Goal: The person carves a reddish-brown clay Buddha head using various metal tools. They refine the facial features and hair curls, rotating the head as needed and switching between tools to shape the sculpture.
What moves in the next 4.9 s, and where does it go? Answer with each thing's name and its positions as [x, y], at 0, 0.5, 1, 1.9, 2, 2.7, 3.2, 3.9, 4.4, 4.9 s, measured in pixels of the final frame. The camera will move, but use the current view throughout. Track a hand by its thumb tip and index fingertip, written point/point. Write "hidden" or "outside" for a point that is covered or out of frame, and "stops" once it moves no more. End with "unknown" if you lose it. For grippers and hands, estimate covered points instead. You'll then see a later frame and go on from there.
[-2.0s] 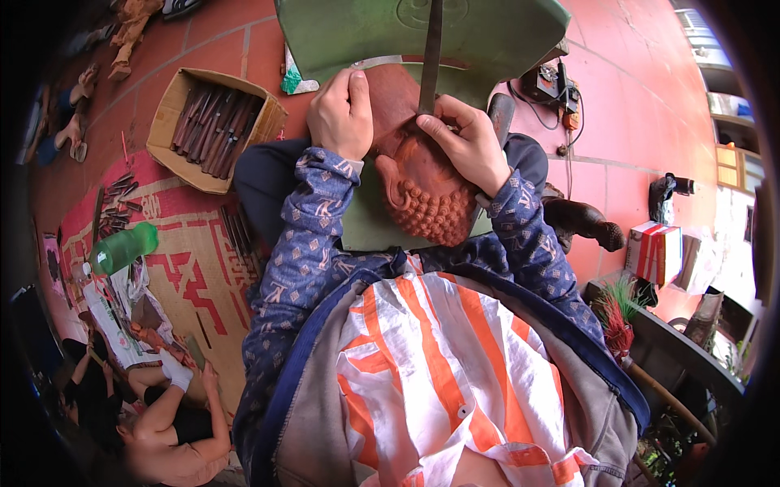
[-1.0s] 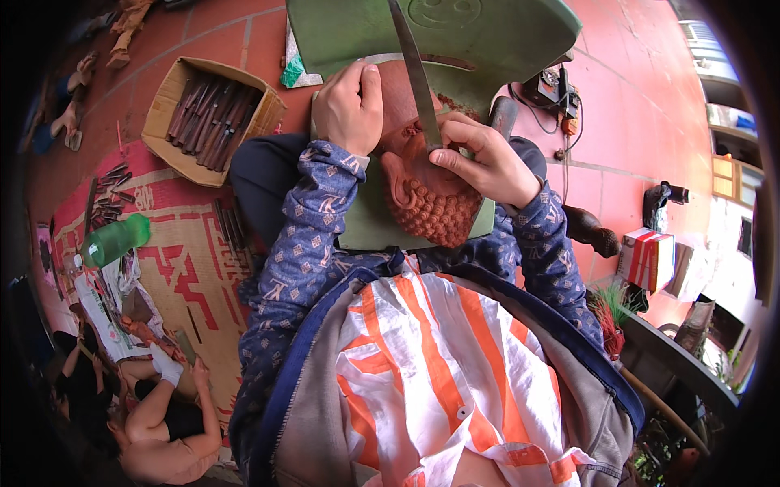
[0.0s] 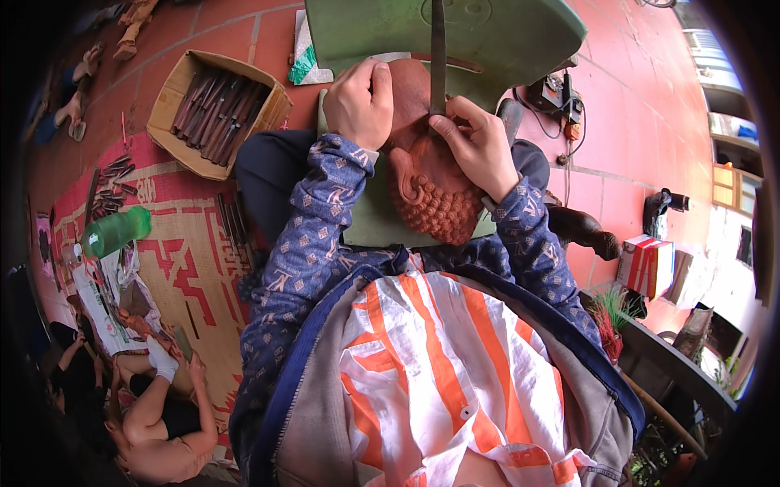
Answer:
reddish-brown Buddha head sculpture: [425, 157] [428, 156] [429, 157] [434, 154] [435, 152] [435, 155] [435, 168] [433, 173] [423, 161] [425, 166]
long flat metal scraper blade: [438, 51] [457, 50] [438, 64] [447, 53] [450, 55] [453, 67] [455, 76] [421, 78] [459, 60] [458, 79]
left hand: [382, 65]/[383, 67] [383, 66]/[385, 72] [399, 58]/[396, 65] [462, 60]/[466, 35] [457, 45]/[460, 27] [453, 78]/[434, 55] [465, 110]/[461, 69] [448, 94]/[437, 75] [471, 70]/[469, 56] [467, 84]/[468, 70]
right hand: [432, 122]/[443, 120] [436, 130]/[447, 128] [442, 136]/[453, 131] [443, 132]/[449, 126] [443, 130]/[450, 126] [482, 130]/[484, 140] [453, 157]/[457, 151] [437, 158]/[447, 152] [438, 132]/[440, 130] [436, 151]/[443, 141]

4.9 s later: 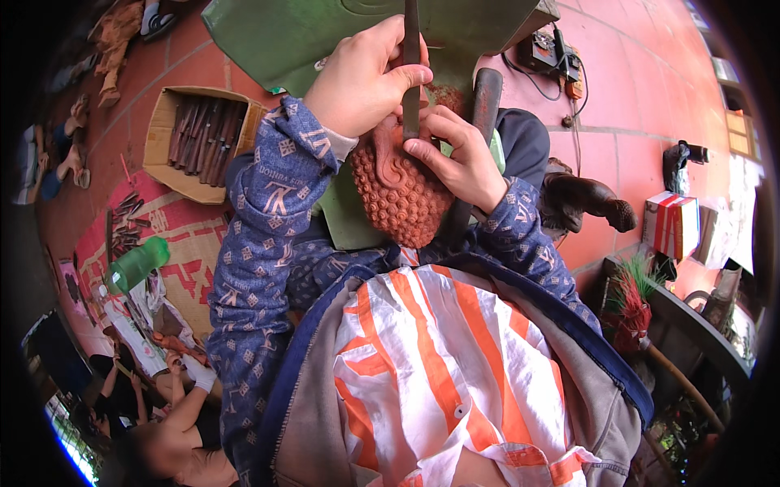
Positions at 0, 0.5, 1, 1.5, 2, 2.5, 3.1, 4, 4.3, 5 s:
long flat metal scraper blade: [412, 61] [422, 58] [424, 51] [415, 42] [415, 53] [410, 52] [403, 52] [408, 53] [408, 45] [400, 35]
left hand: [421, 65]/[418, 49] [427, 66]/[429, 48] [435, 55]/[431, 39] [425, 47]/[421, 35] [426, 56]/[424, 42] [421, 54]/[418, 41] [420, 55]/[414, 43] [422, 57]/[418, 46] [421, 53]/[417, 41] [418, 41]/[410, 29]
right hand: [405, 143]/[413, 130] [411, 142]/[419, 128] [414, 133]/[421, 126] [406, 124]/[415, 118] [405, 132]/[415, 124] [404, 133]/[418, 126] [403, 133]/[414, 123] [403, 135]/[414, 126] [403, 132]/[415, 124] [399, 115]/[413, 112]

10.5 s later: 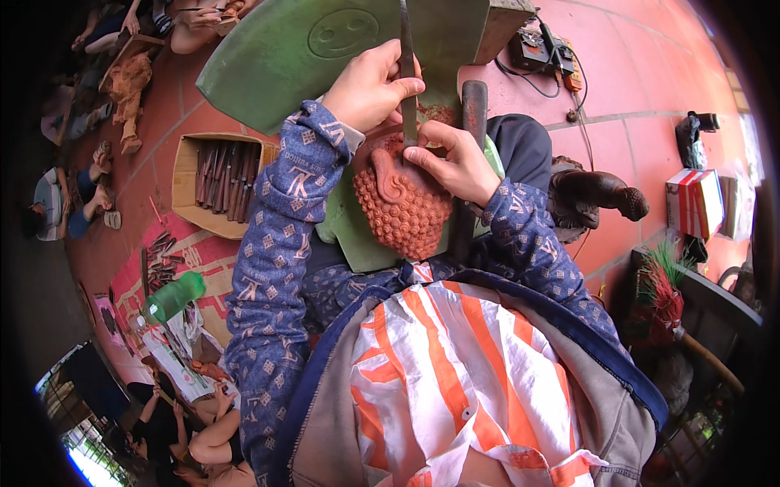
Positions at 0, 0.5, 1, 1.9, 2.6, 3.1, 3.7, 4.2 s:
long flat metal scraper blade: [408, 72] [419, 58] [431, 82] [481, 107] [470, 88] [471, 87] [471, 111] [467, 91]
left hand: [419, 84]/[416, 72] [426, 71]/[422, 60] [437, 87]/[434, 79] [387, 133]/[351, 76] [399, 133]/[358, 78] [388, 126]/[338, 84] stops
right hand: [405, 152]/[416, 149] [407, 138]/[418, 137] [410, 154]/[420, 154] [422, 150]/[421, 151] [422, 145]/[423, 145] [422, 143]/[422, 144] [421, 168]/[417, 153] [419, 155]/[421, 150]

